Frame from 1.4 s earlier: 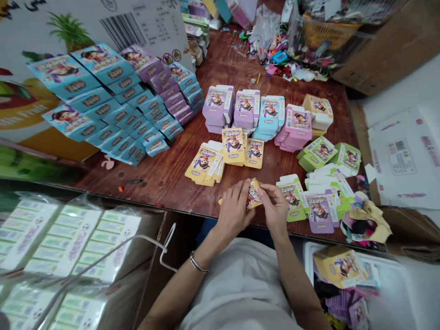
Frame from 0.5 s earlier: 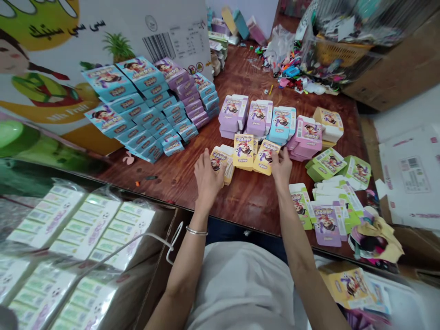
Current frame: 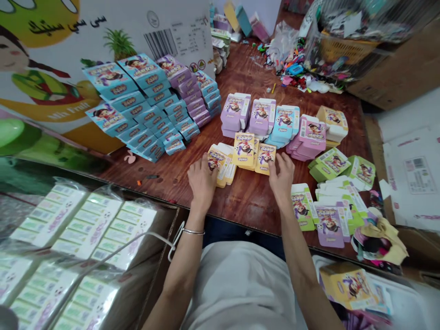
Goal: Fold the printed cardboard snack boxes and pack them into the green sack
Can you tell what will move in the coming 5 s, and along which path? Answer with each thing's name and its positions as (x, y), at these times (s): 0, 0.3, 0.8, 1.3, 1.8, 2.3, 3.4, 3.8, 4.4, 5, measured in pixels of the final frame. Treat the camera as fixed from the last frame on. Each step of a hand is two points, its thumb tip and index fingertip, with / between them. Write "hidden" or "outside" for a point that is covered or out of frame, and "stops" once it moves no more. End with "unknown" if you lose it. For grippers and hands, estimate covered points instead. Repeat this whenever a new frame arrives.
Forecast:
yellow snack box: (216, 163) (216, 188) (254, 217) (257, 215) (264, 201) (262, 203) (268, 154) stops
yellow snack box: hidden hidden (213, 164) (213, 164) (213, 164) (213, 164) (205, 163) (225, 218) (265, 213) (278, 203)
left hand: (216, 167)/(205, 153) (213, 183)/(212, 178) (257, 202)/(258, 196) (252, 194)/(252, 190) (266, 211)/(259, 182) (257, 212)/(259, 185) (209, 165)/(198, 154) unknown
right hand: (271, 163)/(273, 154) (238, 203)/(245, 177) (269, 202)/(284, 181) (262, 207)/(267, 188) (272, 203)/(276, 195) (273, 202)/(268, 190) (249, 188)/(249, 173) (229, 212)/(235, 182) (266, 216)/(280, 195) (285, 205)/(298, 193)

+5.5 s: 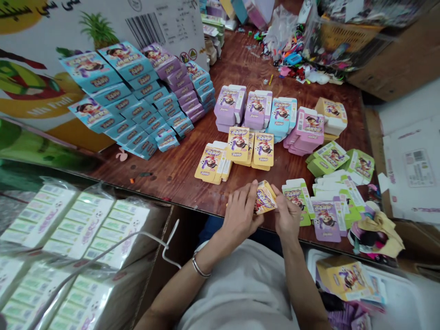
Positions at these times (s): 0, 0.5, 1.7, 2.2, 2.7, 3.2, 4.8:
yellow snack box: (263, 198) (264, 178) (262, 145) (262, 145) (262, 145) (262, 145) hidden
yellow snack box: (210, 162) (210, 162) (226, 214) (257, 203) (271, 201) (268, 201) (270, 141)
yellow snack box: hidden hidden (214, 165) (214, 165) (214, 165) (214, 165) (219, 206)
left hand: (257, 210)/(257, 179) (264, 197)/(249, 164) (225, 196)/(240, 191) (252, 192)/(241, 170) (271, 220)/(265, 184) (258, 213)/(261, 185) unknown
right hand: (275, 196)/(269, 187) (265, 175)/(280, 158) (232, 198)/(231, 176) (261, 204)/(271, 183) (281, 196)/(291, 188) (280, 191)/(277, 189) (221, 198)/(218, 176)

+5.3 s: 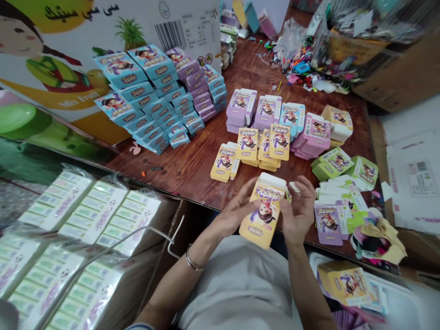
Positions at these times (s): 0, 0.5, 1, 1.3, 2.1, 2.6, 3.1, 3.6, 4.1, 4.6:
yellow snack box: (263, 213) (270, 219) (263, 203) (268, 208) (267, 197) (267, 201) (251, 136) stops
yellow snack box: (223, 162) (223, 162) (223, 162) (223, 162) (223, 162) (223, 162) (223, 162) (224, 162) (204, 174) (257, 214)
left hand: (264, 201)/(262, 182) (269, 210)/(283, 205) (257, 194)/(246, 171) (259, 193)/(253, 176) (263, 210)/(262, 181) (258, 212)/(262, 183) (270, 147)/(247, 121) (223, 156)/(211, 151) (203, 172)/(202, 173) (262, 218)/(275, 200)
right hand: (278, 198)/(287, 186) (280, 206)/(290, 184) (269, 208)/(279, 187) (281, 200)/(293, 183) (277, 198)/(277, 198) (279, 202)/(271, 190) (277, 188)/(281, 172) (247, 197)/(243, 188) (224, 187)/(226, 173) (262, 211)/(271, 189)

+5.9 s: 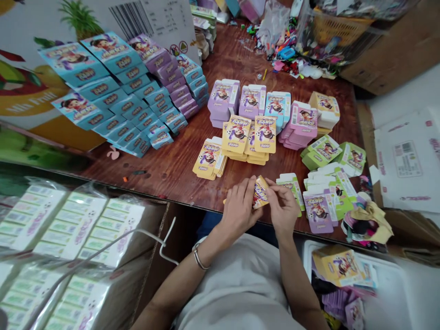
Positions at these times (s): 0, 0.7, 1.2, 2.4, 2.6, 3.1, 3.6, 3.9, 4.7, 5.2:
yellow snack box: (256, 193) (257, 152) (240, 123) stops
yellow snack box: (207, 159) (207, 159) (210, 156) (251, 211) (260, 198) (260, 217) (267, 195) (264, 198) (267, 119) (268, 116)
left hand: (258, 204)/(256, 176) (262, 171)/(245, 135) (214, 161)/(201, 152) (255, 219)/(262, 215) (264, 196)/(263, 194) (260, 188)/(259, 193) (268, 204)/(264, 180) (263, 206)/(261, 180) (208, 158)/(188, 147) (193, 159)/(193, 163)
right hand: (268, 190)/(266, 188) (269, 145)/(268, 131) (238, 171)/(227, 161) (261, 205)/(264, 189) (270, 197)/(269, 187) (271, 195)/(269, 204) (278, 193)/(276, 189) (275, 193)/(270, 184) (272, 102)/(281, 96) (269, 171)/(278, 153)

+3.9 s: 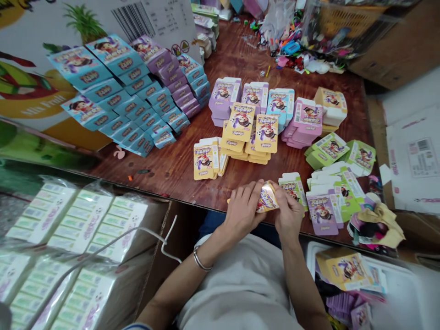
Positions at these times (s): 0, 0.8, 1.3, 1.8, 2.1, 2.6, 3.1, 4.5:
yellow snack box: (265, 198) (268, 117) stops
yellow snack box: (203, 160) (203, 160) (203, 164) (204, 200) (239, 213) (252, 216) (259, 192) (242, 115)
left hand: (264, 206)/(261, 180) (208, 157)/(189, 146) (194, 158)/(195, 162) (200, 189)/(213, 185) (238, 204)/(247, 195) (250, 194)/(251, 188) (261, 205)/(251, 176) (246, 116)/(233, 95)
right hand: (276, 192)/(271, 183) (274, 99)/(283, 93) (269, 170)/(278, 152) (209, 195)/(205, 169) (252, 196)/(261, 172) (262, 202)/(262, 194) (269, 195)/(270, 191) (278, 105)/(277, 115)

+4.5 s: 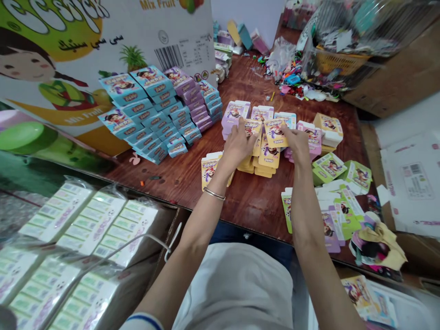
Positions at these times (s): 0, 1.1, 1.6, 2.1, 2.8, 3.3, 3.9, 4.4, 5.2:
yellow snack box: (276, 134) (268, 150) (268, 150) (268, 150) (268, 150) (268, 150) (268, 150) (268, 150) hidden
yellow snack box: (210, 171) (210, 171) (195, 179) (248, 240) (276, 215) (270, 223) (266, 208) (270, 203) (276, 132)
left hand: (255, 134)/(245, 117) (213, 149)/(203, 144) (196, 175)/(195, 171) (257, 208)/(270, 222) (272, 204)/(266, 185) (283, 221)/(275, 206) (262, 216)/(263, 192) (268, 212)/(267, 188) (230, 164)/(213, 152)
right hand: (282, 126)/(281, 135) (297, 166)/(302, 156) (244, 206)/(240, 191) (255, 217)/(253, 202) (285, 208)/(294, 195) (282, 205)/(282, 215) (276, 200)/(275, 195) (272, 213)/(285, 196) unknown

